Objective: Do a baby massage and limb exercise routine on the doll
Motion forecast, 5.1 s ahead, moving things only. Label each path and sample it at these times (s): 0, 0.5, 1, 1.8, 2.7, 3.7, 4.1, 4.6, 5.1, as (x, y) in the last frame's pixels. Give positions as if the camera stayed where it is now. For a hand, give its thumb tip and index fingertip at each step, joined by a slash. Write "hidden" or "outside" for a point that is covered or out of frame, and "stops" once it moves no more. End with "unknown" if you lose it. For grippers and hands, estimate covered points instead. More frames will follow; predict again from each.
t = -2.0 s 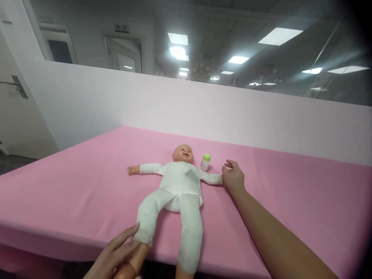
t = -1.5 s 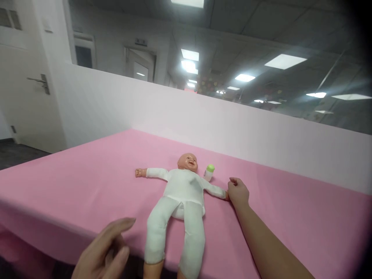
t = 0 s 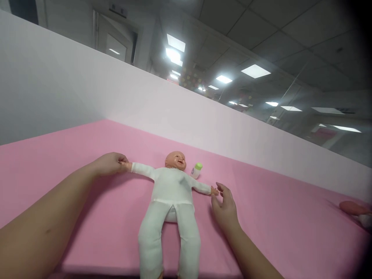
baby doll with white cloth body: (173, 189) (175, 189) (183, 188) (171, 188) (177, 190) (173, 192) (173, 188) (175, 184) (171, 183)
left hand: (127, 169)/(125, 167) (151, 162)/(146, 160) (170, 173)/(170, 165) (168, 175)/(172, 166) unknown

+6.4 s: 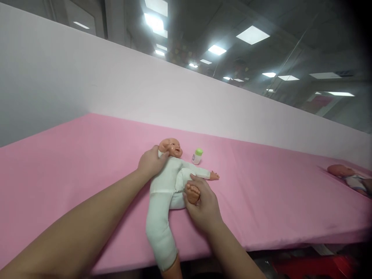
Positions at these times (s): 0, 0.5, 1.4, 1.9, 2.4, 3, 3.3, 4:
left hand: (168, 153)/(161, 154) (138, 139)/(142, 147) (175, 167)/(174, 162) (171, 168)/(171, 167) (153, 145)/(151, 148) (142, 143)/(137, 146) (169, 165)/(169, 160) (177, 165)/(173, 165)
right hand: (188, 195)/(186, 185) (202, 259)/(204, 245) (187, 198)/(189, 185) (178, 188)/(176, 180) (188, 219)/(189, 207) (190, 264)/(190, 249) (198, 222)/(201, 211) (178, 185)/(178, 177)

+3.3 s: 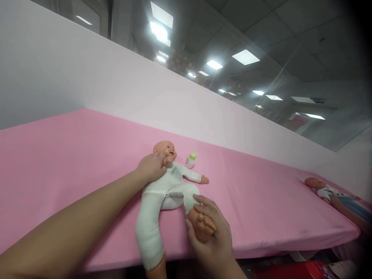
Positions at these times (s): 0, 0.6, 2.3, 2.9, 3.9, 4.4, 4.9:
left hand: (164, 167)/(165, 161) (173, 167)/(168, 167) (123, 139)/(128, 142) (169, 157)/(167, 157) unknown
right hand: (191, 220)/(195, 209) (173, 186)/(173, 178) (176, 259)/(180, 245) (185, 205)/(187, 192) (179, 215)/(177, 201) (179, 261)/(180, 238) (188, 223)/(187, 206)

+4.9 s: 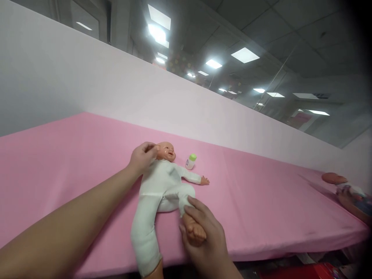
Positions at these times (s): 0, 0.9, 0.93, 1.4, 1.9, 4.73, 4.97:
baby doll with white cloth body: (162, 181) (160, 184) (160, 184) (161, 182) (161, 183) (155, 168) (156, 167)
left hand: (157, 147)/(156, 148) (168, 164)/(166, 160) (166, 161)/(164, 158) (124, 147)/(125, 144) (152, 154)/(153, 155) (148, 151)/(143, 156) (146, 145)/(143, 148)
right hand: (186, 226)/(185, 210) (177, 197)/(176, 184) (177, 198)/(177, 184) (186, 264)/(185, 244) (200, 261)/(196, 244) (178, 171)/(179, 175) (179, 168)/(179, 170)

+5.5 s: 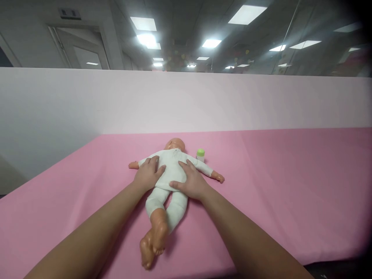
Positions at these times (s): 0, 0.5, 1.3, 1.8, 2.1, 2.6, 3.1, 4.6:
baby doll with white cloth body: (171, 170) (174, 172) (176, 174) (177, 185) (176, 186) (176, 185) (176, 184) (178, 183)
left hand: (164, 165)/(159, 157) (167, 197)/(169, 161) (171, 170)/(165, 177) (172, 171)/(174, 162) (170, 171)/(173, 165) (169, 197)/(166, 203) unknown
right hand: (170, 184)/(180, 163) (181, 203)/(178, 168) (181, 175)/(182, 172) (180, 173)/(181, 161) (180, 173)/(182, 165) (182, 200)/(191, 205) (182, 195)/(182, 201) (181, 180)/(183, 185)

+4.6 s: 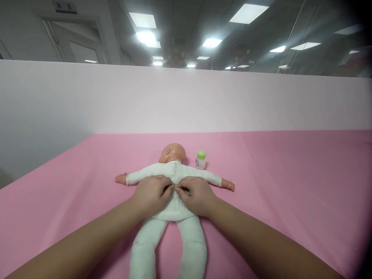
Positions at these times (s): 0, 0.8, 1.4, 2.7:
left hand: (170, 185)/(169, 192) (170, 187)/(175, 188) (170, 187)/(175, 178) (170, 182)/(167, 167)
right hand: (179, 188)/(181, 195) (178, 187)/(179, 190) (179, 187)/(177, 177) (178, 180)/(181, 168)

